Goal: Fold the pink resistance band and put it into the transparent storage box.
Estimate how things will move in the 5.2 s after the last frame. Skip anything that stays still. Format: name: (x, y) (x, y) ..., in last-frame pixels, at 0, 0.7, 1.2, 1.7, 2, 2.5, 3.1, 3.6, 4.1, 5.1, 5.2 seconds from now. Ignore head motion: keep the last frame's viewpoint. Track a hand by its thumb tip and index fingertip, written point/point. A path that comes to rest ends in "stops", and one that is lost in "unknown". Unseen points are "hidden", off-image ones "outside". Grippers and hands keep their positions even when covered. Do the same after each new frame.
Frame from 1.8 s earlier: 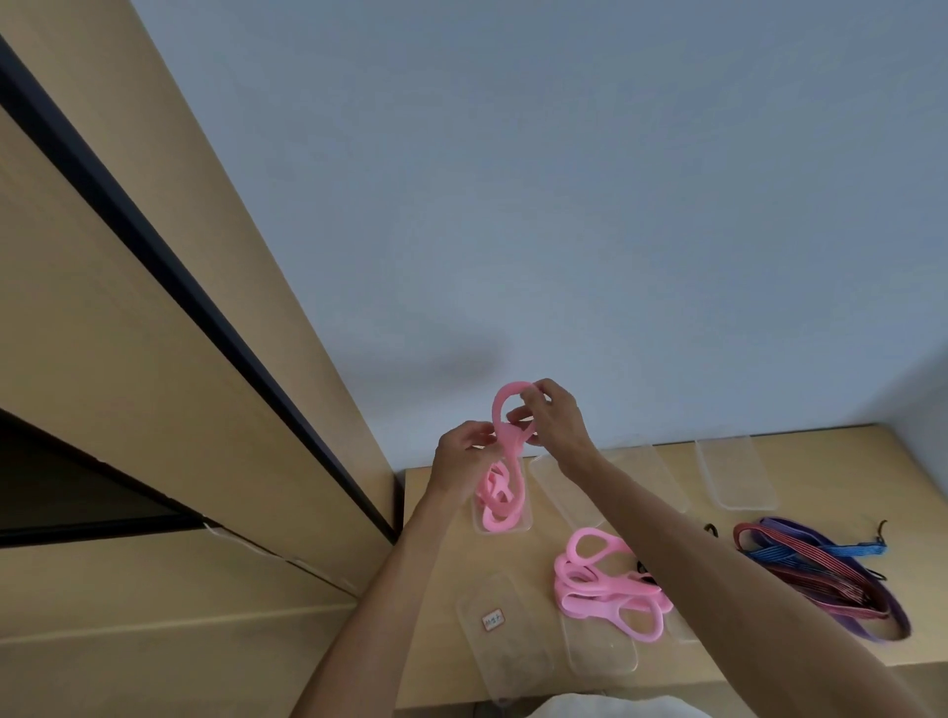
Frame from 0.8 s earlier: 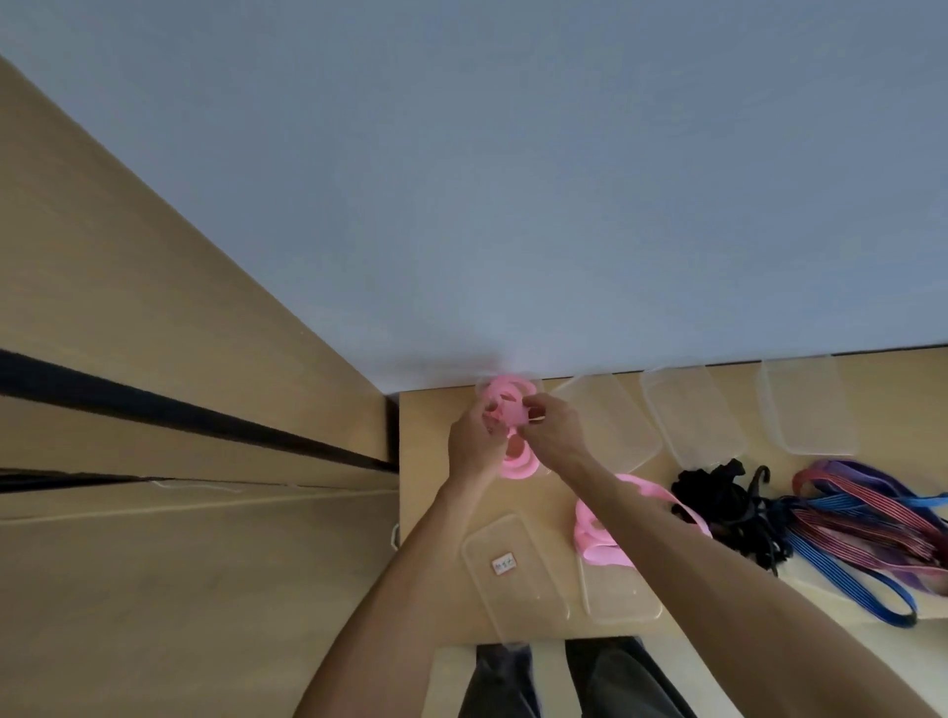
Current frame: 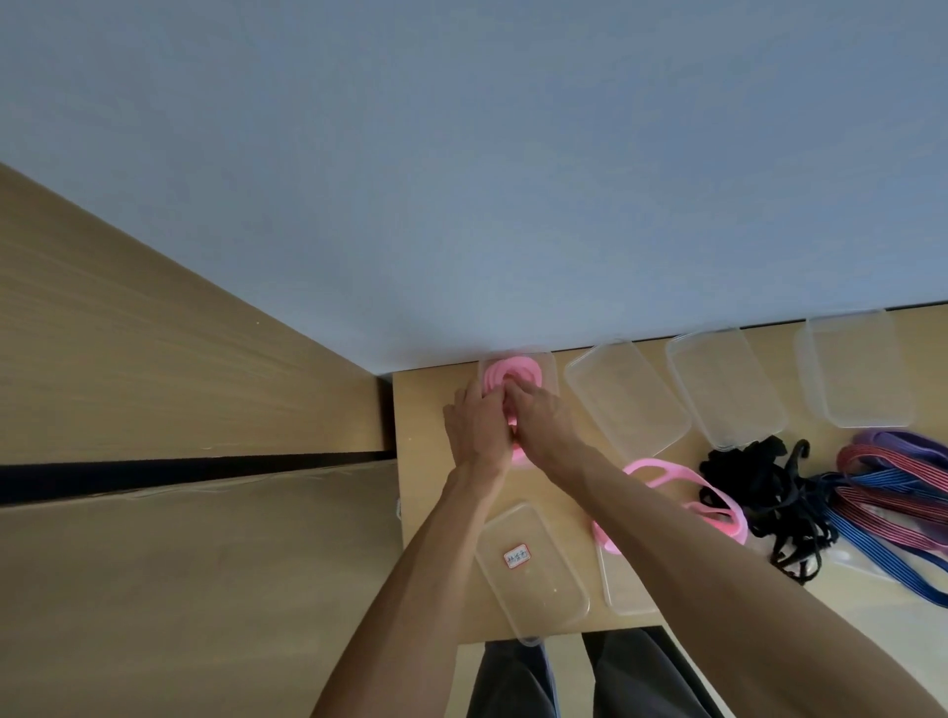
pink figure-eight resistance band: (512, 397) (519, 413) (519, 413) (519, 413) (519, 413) (519, 413) (519, 413) (519, 413) (517, 441) (516, 457) (517, 457)
clear plastic lid with label: (532, 571) (532, 571) (536, 576) (545, 561) (562, 488) (526, 415) (510, 411) (513, 415) (517, 441) (517, 456) (518, 455)
transparent storage box: (517, 400) (517, 400) (517, 400) (517, 400) (517, 400) (517, 400) (517, 400) (513, 415) (517, 441) (517, 457) (518, 457)
left hand: (504, 400)/(506, 397) (466, 448)/(468, 450) (476, 545)/(471, 535) (498, 531)/(505, 530) (525, 452)/(531, 453) (499, 396)/(503, 400) (485, 401)/(478, 409) (476, 410)/(470, 390) (473, 392)/(476, 396) (472, 410)/(479, 409) (472, 410)/(480, 408)
right hand: (516, 416)/(507, 397) (553, 448)/(542, 397) (560, 550)/(559, 549) (568, 513)/(563, 512) (598, 444)/(590, 432) (563, 409)/(569, 376) (547, 386)/(549, 370) (547, 398)/(546, 393) (546, 393)/(541, 368) (522, 417)/(523, 386) (524, 415)/(524, 385)

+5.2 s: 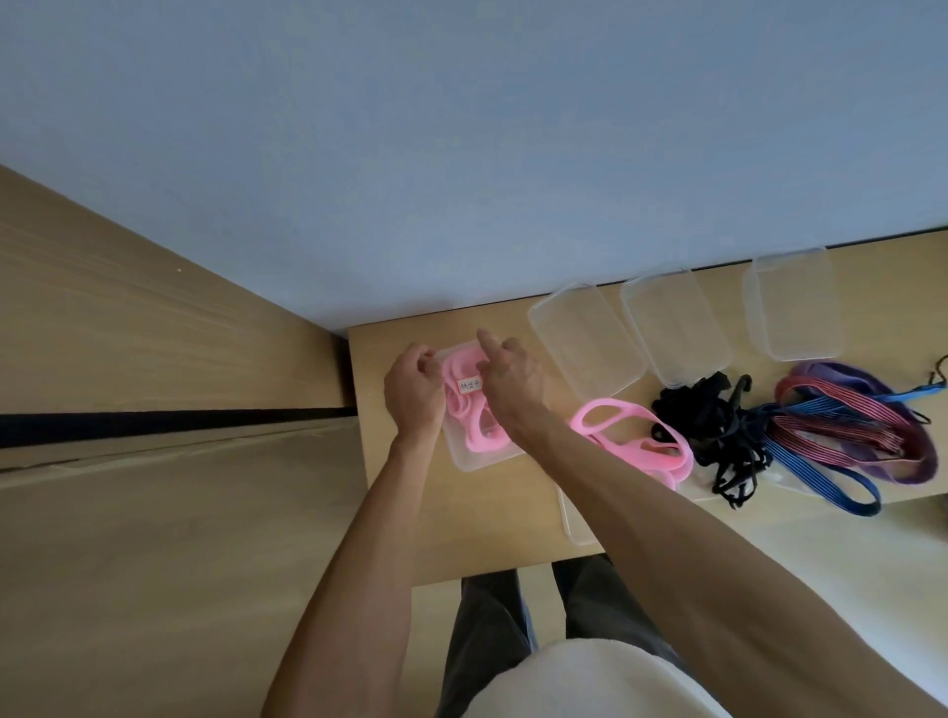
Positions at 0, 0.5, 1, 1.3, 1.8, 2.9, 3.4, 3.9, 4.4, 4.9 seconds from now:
pink figure-eight resistance band: (478, 406) (464, 367) stops
clear plastic lid with label: (480, 404) (479, 403) (482, 403) (479, 402) (480, 403) (478, 401) (465, 369) stops
transparent storage box: (480, 406) (480, 407) (483, 408) (479, 406) (480, 406) (478, 402) (464, 370) stops
pink figure-eight resistance band: (630, 431) (630, 431) (630, 431) (630, 431) (630, 431) (630, 431) (630, 431) (630, 431) (599, 448) (652, 452)
left hand: (431, 362)/(439, 359) (443, 418)/(447, 446) (448, 464)/(457, 470) (457, 453)/(453, 464) (443, 439)/(450, 440) (438, 459)/(448, 459) (493, 402)/(502, 397) (584, 446)/(560, 439) (556, 445)/(564, 449) (571, 419)/(574, 393)
right hand: (483, 364)/(482, 334) (526, 424)/(527, 419) (534, 461)/(525, 444) (533, 432)/(530, 409) (537, 433)/(523, 396) (531, 423)/(516, 375) (614, 410)/(590, 386) (651, 432)/(633, 399) (619, 445)/(630, 451) (675, 363)/(645, 363)

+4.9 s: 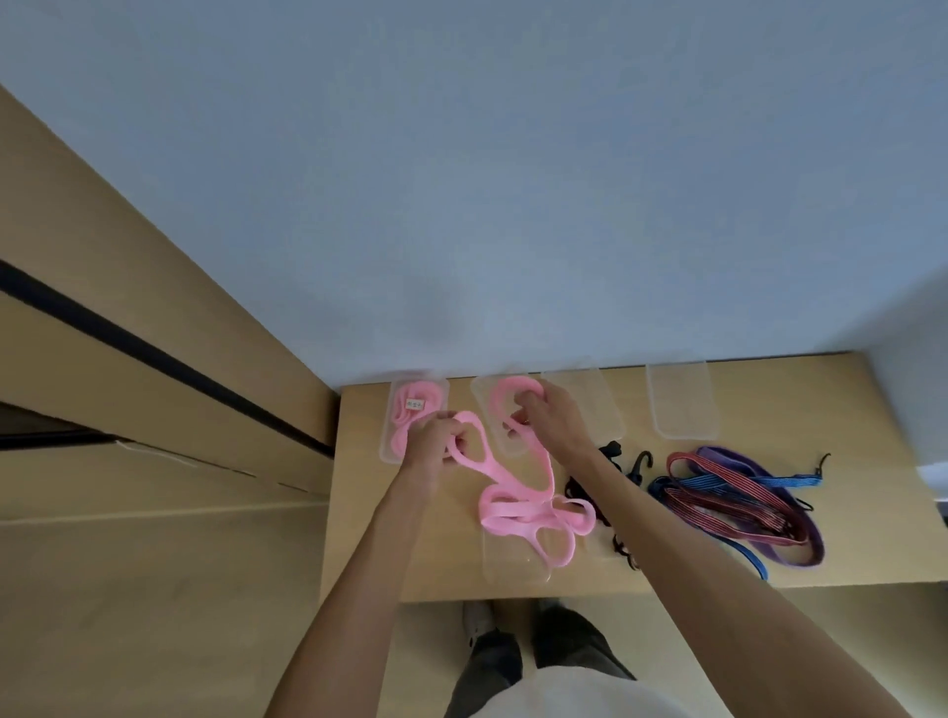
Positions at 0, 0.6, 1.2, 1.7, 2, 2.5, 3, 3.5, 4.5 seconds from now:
pink figure-eight resistance band: (511, 462) (478, 396) (461, 382) (478, 414) (480, 380) (481, 391) (470, 407) (432, 392) (418, 402)
left hand: (461, 436)/(466, 419) (436, 326)/(448, 322) (442, 326)/(450, 318) (469, 389)/(462, 374) (459, 366)/(456, 347) (405, 389)/(394, 378) (463, 396)/(485, 377) (398, 345)/(408, 334) (416, 378)/(407, 387)
right hand: (525, 397)/(509, 397) (497, 335)/(476, 315) (477, 346)/(455, 314) (484, 382)/(477, 375) (497, 370)/(500, 389) (542, 353)/(527, 359) (506, 332)/(503, 367) (500, 426)/(489, 409) (462, 357)/(473, 364)

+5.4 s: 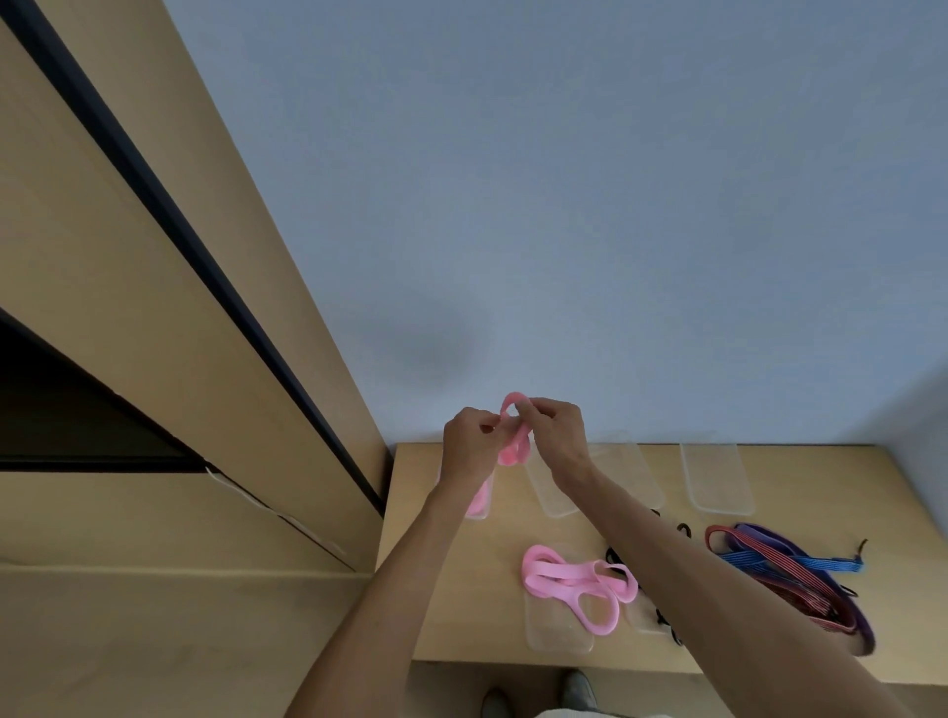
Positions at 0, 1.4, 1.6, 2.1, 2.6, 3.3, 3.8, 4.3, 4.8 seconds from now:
pink figure-eight resistance band: (512, 431) (504, 431) (519, 447) (521, 447) (535, 455) (563, 468) (543, 462) stops
left hand: (520, 413)/(514, 442) (501, 435)/(493, 457) (519, 441)/(506, 464) (512, 460)/(511, 447) (528, 463)/(527, 453) (553, 470)/(553, 466) (528, 464)/(531, 461) (527, 469)/(531, 461) (516, 477)/(523, 471)
right hand: (520, 404)/(513, 425) (539, 406)/(530, 415) (546, 411)/(536, 422) (544, 411)/(536, 421) (547, 451)/(559, 439) (569, 466)/(565, 456) (552, 462)/(548, 462) (554, 469)/(547, 452) (558, 486)/(551, 480)

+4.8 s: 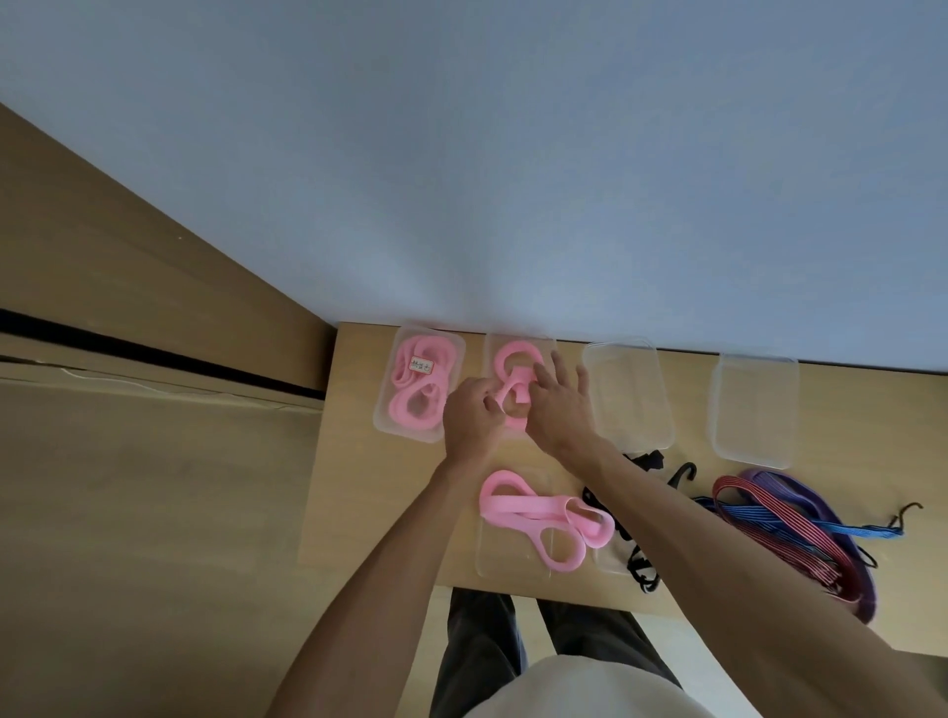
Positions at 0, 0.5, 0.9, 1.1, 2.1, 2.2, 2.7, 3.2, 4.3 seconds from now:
pink figure-eight resistance band: (539, 521) (539, 521) (539, 521) (551, 513) (548, 514) (548, 512) (552, 505) (530, 462) (522, 421)
left hand: (482, 401)/(494, 390) (473, 463)/(478, 465) (544, 519)/(543, 517) (574, 550)/(554, 552) (572, 551)/(556, 565) (587, 554)/(557, 564) (564, 545)/(556, 566) (523, 472)/(536, 479) (492, 458)/(519, 413)
right hand: (538, 410)/(532, 396) (567, 465)/(562, 463) (610, 541)/(608, 533) (607, 535)/(610, 531) (599, 528)/(583, 519) (594, 527)/(580, 515) (629, 516)/(614, 511) (581, 424)/(554, 426) (545, 444)/(525, 435)

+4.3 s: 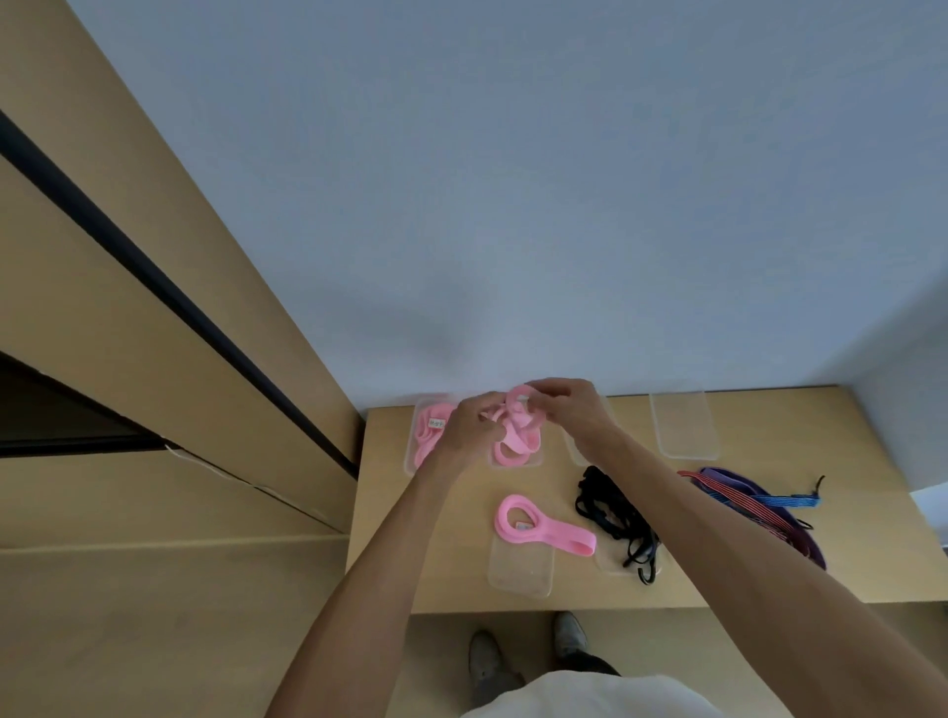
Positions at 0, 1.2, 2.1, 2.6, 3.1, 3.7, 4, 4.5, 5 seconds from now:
pink figure-eight resistance band: (517, 416) (496, 430) (507, 409) (517, 373) (492, 398) (520, 437) (528, 429) (526, 419) (519, 414)
left hand: (502, 433)/(514, 403) (480, 408)/(476, 403) (492, 400)/(491, 383) (519, 343)/(519, 329) (434, 348)/(440, 331) (480, 391)/(482, 390) (517, 423)/(530, 421) (506, 399)/(520, 402) (502, 391)/(509, 386)
right hand: (532, 407)/(519, 397) (515, 429)/(510, 421) (555, 398)/(559, 375) (513, 415)/(505, 404) (530, 451)/(532, 462) (526, 454)/(525, 435) (532, 419)/(526, 419) (537, 404)/(531, 411) (533, 389)/(535, 413)

